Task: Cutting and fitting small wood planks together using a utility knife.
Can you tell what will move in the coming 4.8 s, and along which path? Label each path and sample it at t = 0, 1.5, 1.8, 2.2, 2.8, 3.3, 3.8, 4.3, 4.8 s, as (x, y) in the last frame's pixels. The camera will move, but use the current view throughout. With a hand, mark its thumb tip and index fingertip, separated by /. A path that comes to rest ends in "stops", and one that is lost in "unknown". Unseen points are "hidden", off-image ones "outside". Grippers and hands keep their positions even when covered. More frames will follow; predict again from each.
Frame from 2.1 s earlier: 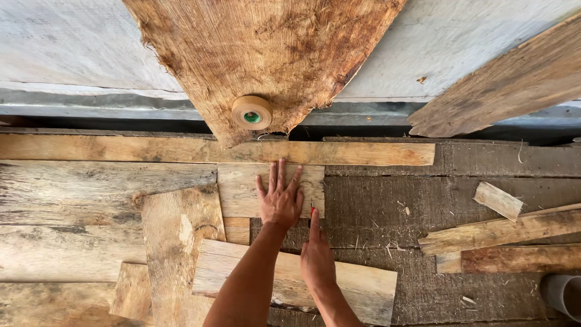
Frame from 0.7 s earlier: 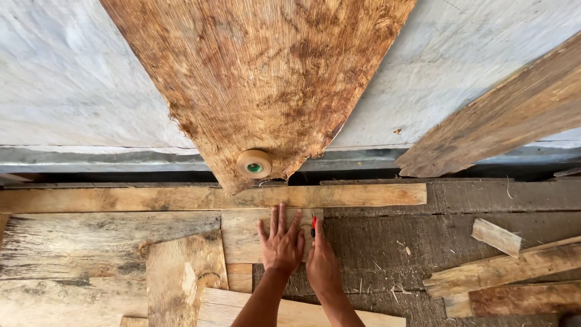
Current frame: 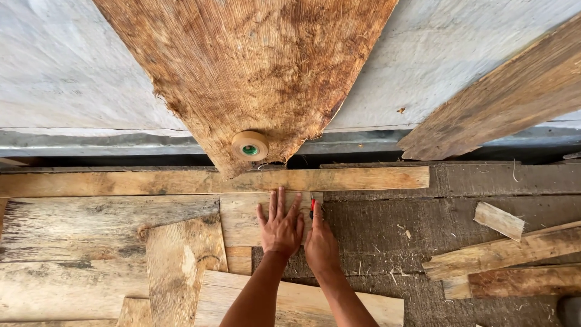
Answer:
red utility knife: (312, 207) (311, 215) (313, 228) (315, 241) (322, 257) (313, 208) stops
right hand: (311, 229)/(322, 202) (311, 238)/(320, 210) (314, 252)/(322, 222) (317, 265)/(321, 237) (322, 282)/(331, 253) (313, 228)/(323, 201) (312, 227)/(321, 199) (311, 222)/(320, 197) (313, 229)/(319, 200)

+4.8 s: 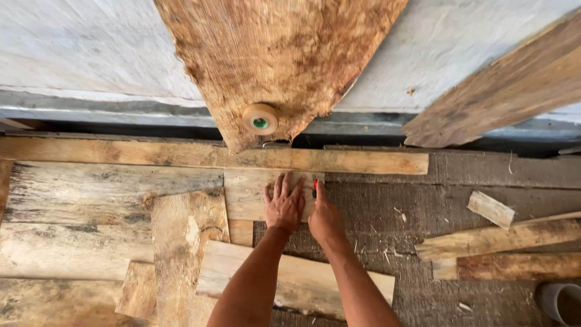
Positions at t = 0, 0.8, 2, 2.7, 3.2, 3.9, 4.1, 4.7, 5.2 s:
red utility knife: (315, 186) (316, 187) (315, 205) (314, 225) (316, 235) (323, 219) (319, 191) (315, 188) (313, 195)
right hand: (316, 208)/(323, 180) (316, 205)/(326, 180) (316, 226)/(323, 198) (316, 249)/(322, 220) (314, 257)/(323, 229) (322, 241)/(333, 216) (318, 211)/(327, 185) (314, 208)/(325, 182) (314, 214)/(320, 186)

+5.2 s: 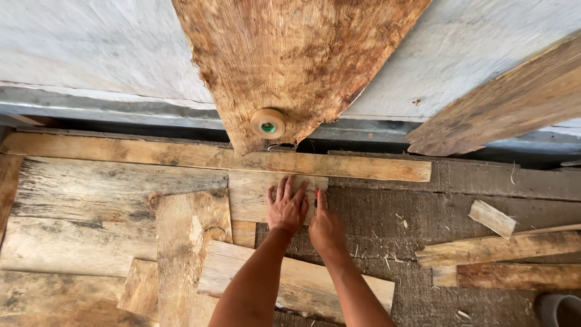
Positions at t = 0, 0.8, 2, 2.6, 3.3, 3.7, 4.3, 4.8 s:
red utility knife: (317, 196) (354, 220) (360, 221) (360, 221) (357, 230) (353, 262) (362, 297) (394, 259)
wide pale plank with a dark rough edge: (296, 286) (296, 286) (296, 286) (296, 286) (296, 286) (306, 281) (315, 296) (352, 279)
narrow pale wood offcut: hidden (323, 199) (325, 186) hidden hidden hidden hidden hidden
left hand: (305, 199)/(306, 180) (306, 194)/(307, 176) (304, 194)/(305, 176) (304, 195)/(304, 176) (294, 215)/(295, 199) (298, 270)/(294, 245) (312, 268)/(306, 263) (273, 252)/(249, 234)
right hand: (316, 215)/(323, 188) (355, 231)/(362, 226) (330, 185)/(330, 184) (334, 173)/(336, 165) (351, 245)/(363, 226) (347, 260)/(357, 268) (353, 287)/(359, 276) (385, 256)/(394, 256)

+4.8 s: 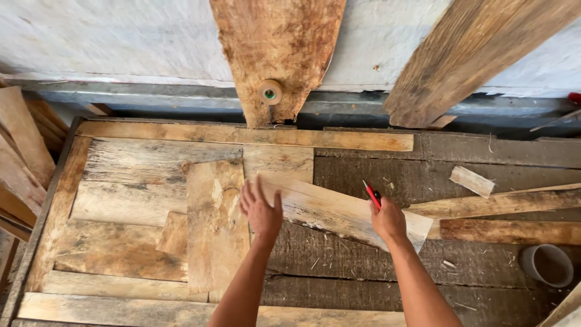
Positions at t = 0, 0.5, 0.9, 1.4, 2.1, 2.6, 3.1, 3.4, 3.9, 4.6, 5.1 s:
red utility knife: (372, 195) (396, 144) (404, 137) (406, 139) (410, 140) (437, 166) (444, 171) (445, 172) (445, 173) (475, 173) (476, 161)
wide pale plank with a dark rough edge: (340, 213) (374, 175) (384, 164) (387, 164) (389, 162) (387, 163) (384, 165) (383, 165) (385, 163) (393, 165) (393, 167)
left hand: (277, 190)/(259, 177) (296, 179)/(284, 172) (311, 175)/(300, 164) (311, 178)/(306, 169) (318, 179)/(308, 168) (323, 186)/(302, 168) (319, 186)/(306, 173) (319, 186)/(306, 173) (319, 186)/(306, 173) (395, 196)/(388, 177) (434, 193)/(428, 171)
right hand: (370, 202)/(379, 203) (394, 155)/(402, 157) (401, 147)/(407, 147) (403, 150)/(410, 150) (406, 149)/(413, 147) (429, 175)/(433, 171) (435, 182)/(448, 179) (436, 180)/(446, 178) (434, 180)/(446, 172) (463, 183)/(475, 178) (470, 177)/(478, 160)

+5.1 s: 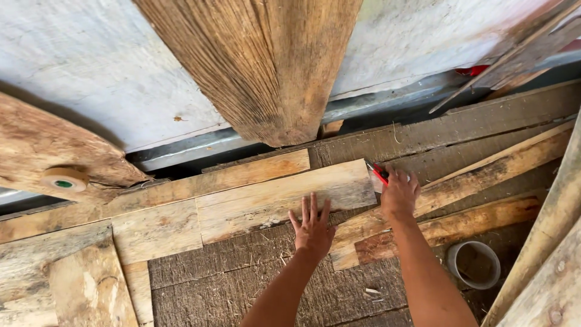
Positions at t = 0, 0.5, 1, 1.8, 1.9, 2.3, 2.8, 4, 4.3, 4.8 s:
red utility knife: (379, 174) (417, 165) (353, 218) (306, 265) (306, 265) (297, 257) (276, 231) (273, 231) (273, 229) (281, 225)
small rectangular wood scrap: (379, 181) (400, 174) (331, 232) (300, 262) (300, 262) (293, 270) stops
left hand: (336, 225)/(328, 197) (335, 224)/(328, 196) (281, 250)/(275, 231) (224, 273)/(212, 247) (220, 267)/(208, 243) (214, 246)/(201, 227) (208, 224)/(194, 210) (194, 229)/(192, 208) (222, 227)/(210, 207) (244, 209)/(231, 190)
right hand: (384, 186)/(389, 166) (410, 175)/(418, 176) (344, 225)/(345, 223) (305, 276)/(314, 257) (305, 277)/(311, 262) (298, 265)/(300, 248) (278, 241)/(282, 221) (279, 239)/(281, 218) (279, 239)/(281, 218) (281, 232)/(284, 215)

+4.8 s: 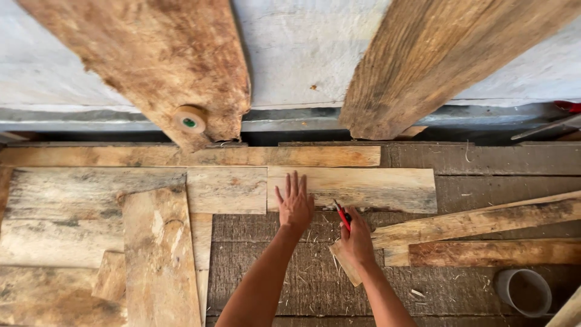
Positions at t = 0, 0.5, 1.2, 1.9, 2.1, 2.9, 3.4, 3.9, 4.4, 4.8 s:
red utility knife: (343, 216) (349, 219) (372, 194) (368, 193) (365, 192) (383, 161) (377, 160) (379, 157) (379, 160) (379, 173)
left hand: (312, 194)/(302, 175) (338, 187)/(330, 165) (336, 187)/(329, 166) (343, 184)/(341, 158) (358, 181)/(355, 159) (360, 179)/(361, 160) stops
right hand: (343, 223)/(348, 208) (347, 225)/(350, 210) (368, 201)/(365, 205) (370, 196)/(370, 195) (367, 196)/(367, 195) (382, 181)/(391, 160) (377, 178)/(385, 158) (380, 179)/(388, 153) (380, 183)/(388, 157) (381, 194)/(388, 168)

